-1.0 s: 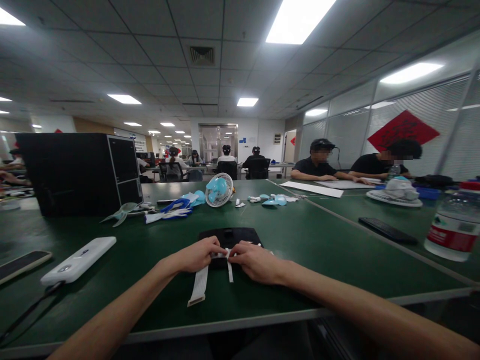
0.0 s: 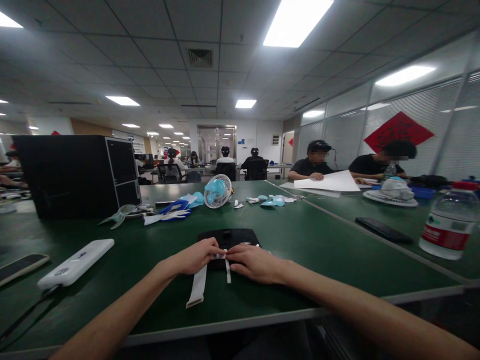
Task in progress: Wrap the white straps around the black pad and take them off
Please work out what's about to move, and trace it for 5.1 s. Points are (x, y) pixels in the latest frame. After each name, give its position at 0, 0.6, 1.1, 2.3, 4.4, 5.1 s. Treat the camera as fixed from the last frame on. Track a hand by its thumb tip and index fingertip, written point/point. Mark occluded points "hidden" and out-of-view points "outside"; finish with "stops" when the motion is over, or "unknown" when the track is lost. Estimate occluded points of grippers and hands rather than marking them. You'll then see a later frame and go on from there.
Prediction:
black rectangular pad: (228, 242) (228, 242) (228, 242) (294, 236) (359, 249) (359, 249)
strip with white straps: (227, 255) (227, 255) (227, 254) (280, 231) hidden (288, 215)
left hand: (215, 256)/(228, 256) (210, 258)/(216, 260) (207, 250)/(208, 252) (176, 241)/(175, 240) stops
right hand: (232, 268)/(224, 261) (256, 253)/(257, 264) (260, 248)/(256, 251) (293, 218)/(294, 219) unknown

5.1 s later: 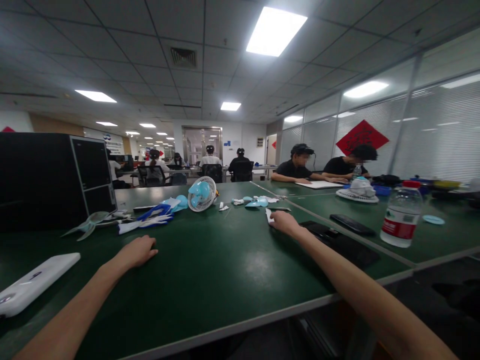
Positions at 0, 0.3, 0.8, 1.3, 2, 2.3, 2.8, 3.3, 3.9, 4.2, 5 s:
black rectangular pad: (336, 243) (336, 243) (329, 243) (265, 234) (202, 262) (203, 260) stops
strip with white straps: (270, 215) (276, 219) (276, 219) (276, 219) (276, 219) (276, 219) (270, 215) (271, 214) (271, 214) (281, 206) (231, 190)
left hand: (156, 251)/(154, 249) (157, 251)/(154, 249) (156, 251)/(154, 249) (169, 240)/(166, 239) (187, 260)/(187, 241) (187, 258)/(184, 240) (184, 257)/(182, 239) (183, 256)/(182, 239) (184, 256)/(182, 239) (184, 256)/(182, 239) (182, 243)/(181, 232)
right hand: (273, 221)/(273, 220) (316, 223)/(316, 221) (334, 229)/(339, 229) (269, 215)/(267, 214) (205, 241)/(203, 237) (239, 225)/(238, 222) (267, 226)/(273, 219) (273, 224)/(274, 223) (275, 224)/(275, 222) (284, 216)/(285, 216) (254, 206)/(255, 209)

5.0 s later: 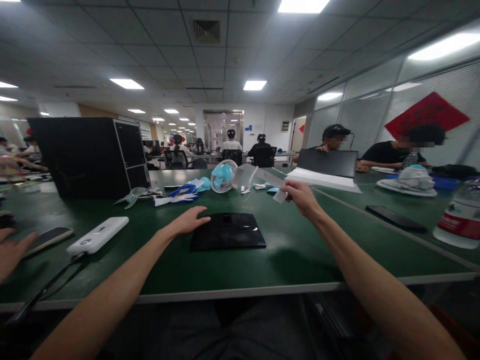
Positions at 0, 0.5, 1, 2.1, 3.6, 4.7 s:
strip with white straps: (257, 172) (233, 193) (231, 204) (227, 234) stops
left hand: (210, 217)/(207, 209) (201, 193)/(207, 203) (207, 203)/(207, 212) (209, 238)/(194, 241) (209, 238)/(225, 235) (211, 237)/(216, 238)
right hand: (282, 188)/(282, 191) (261, 206)/(262, 208) (260, 213)/(259, 214) (254, 233)/(256, 234) (237, 248)/(222, 246) (253, 236)/(249, 238)

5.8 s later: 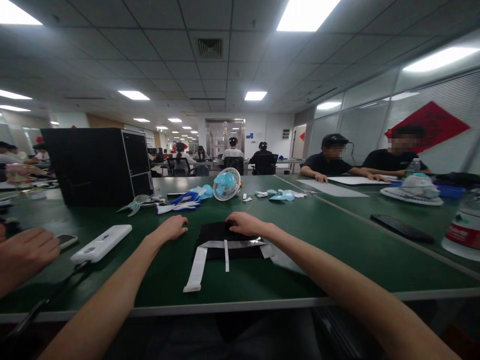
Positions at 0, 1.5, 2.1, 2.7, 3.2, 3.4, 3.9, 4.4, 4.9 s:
black rectangular pad: (229, 240) (401, 255) (404, 254) (404, 254) (404, 254) (404, 254) (404, 254) (390, 252) (388, 253)
strip with white straps: (227, 244) (364, 243) (364, 244) (365, 243) (344, 210) (336, 197) (311, 213) (316, 218) (316, 218)
right hand: (232, 229)/(226, 223) (395, 240)/(399, 243) (419, 251)/(441, 270) (409, 266)/(422, 266) unknown

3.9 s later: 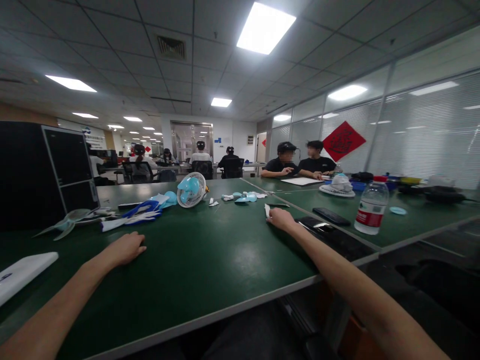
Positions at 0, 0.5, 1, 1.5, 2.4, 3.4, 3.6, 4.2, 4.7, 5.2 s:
black rectangular pad: (335, 238) (320, 238) (321, 239) (319, 232) (185, 260) (182, 253) stops
strip with white straps: (269, 211) (273, 215) (273, 215) (273, 215) (273, 215) (270, 209) (269, 209) (273, 190) (201, 204) (190, 224)
left hand: (145, 248)/(143, 246) (146, 248)/(144, 246) (145, 248)/(143, 246) (146, 248)/(144, 245) (174, 249)/(173, 237) (175, 252)/(175, 236) (175, 251)/(174, 236) (176, 250)/(175, 235) (145, 203)/(156, 206) (168, 224)/(164, 233)
right hand: (269, 218)/(272, 218) (317, 223)/(322, 223) (324, 226)/(327, 227) (324, 216)/(327, 218) (191, 242)/(190, 238) (271, 220)/(272, 218) (272, 220)/(272, 218) (280, 197)/(280, 198) (230, 214)/(229, 214) (221, 227)/(219, 229)

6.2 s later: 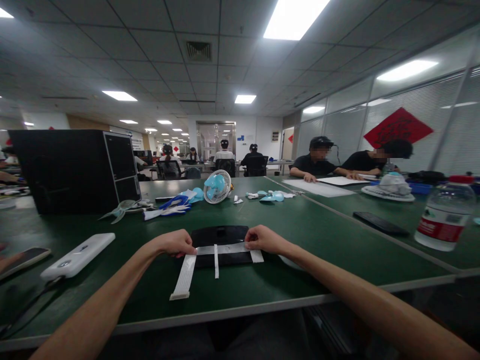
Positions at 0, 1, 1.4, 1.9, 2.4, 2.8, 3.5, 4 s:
black rectangular pad: (221, 245) (221, 245) (221, 245) (221, 245) (221, 245) (221, 245) (221, 245) (243, 234)
strip with white straps: (217, 249) (216, 250) (215, 251) (215, 250) (216, 250) (216, 250) (216, 249) (236, 231)
left hand: (197, 252)/(186, 256) (202, 252)/(218, 251) (204, 252)/(218, 250) (201, 253)/(214, 251) (197, 254)/(200, 254) (193, 253)/(194, 254) (174, 235)/(173, 228) (174, 238)/(172, 233)
right hand: (247, 246)/(247, 245) (225, 256)/(215, 256) (229, 267)/(213, 268) (226, 259)/(217, 257) (253, 252)/(246, 255) (254, 253)/(247, 255) (222, 235)/(217, 227) (243, 218)/(243, 218)

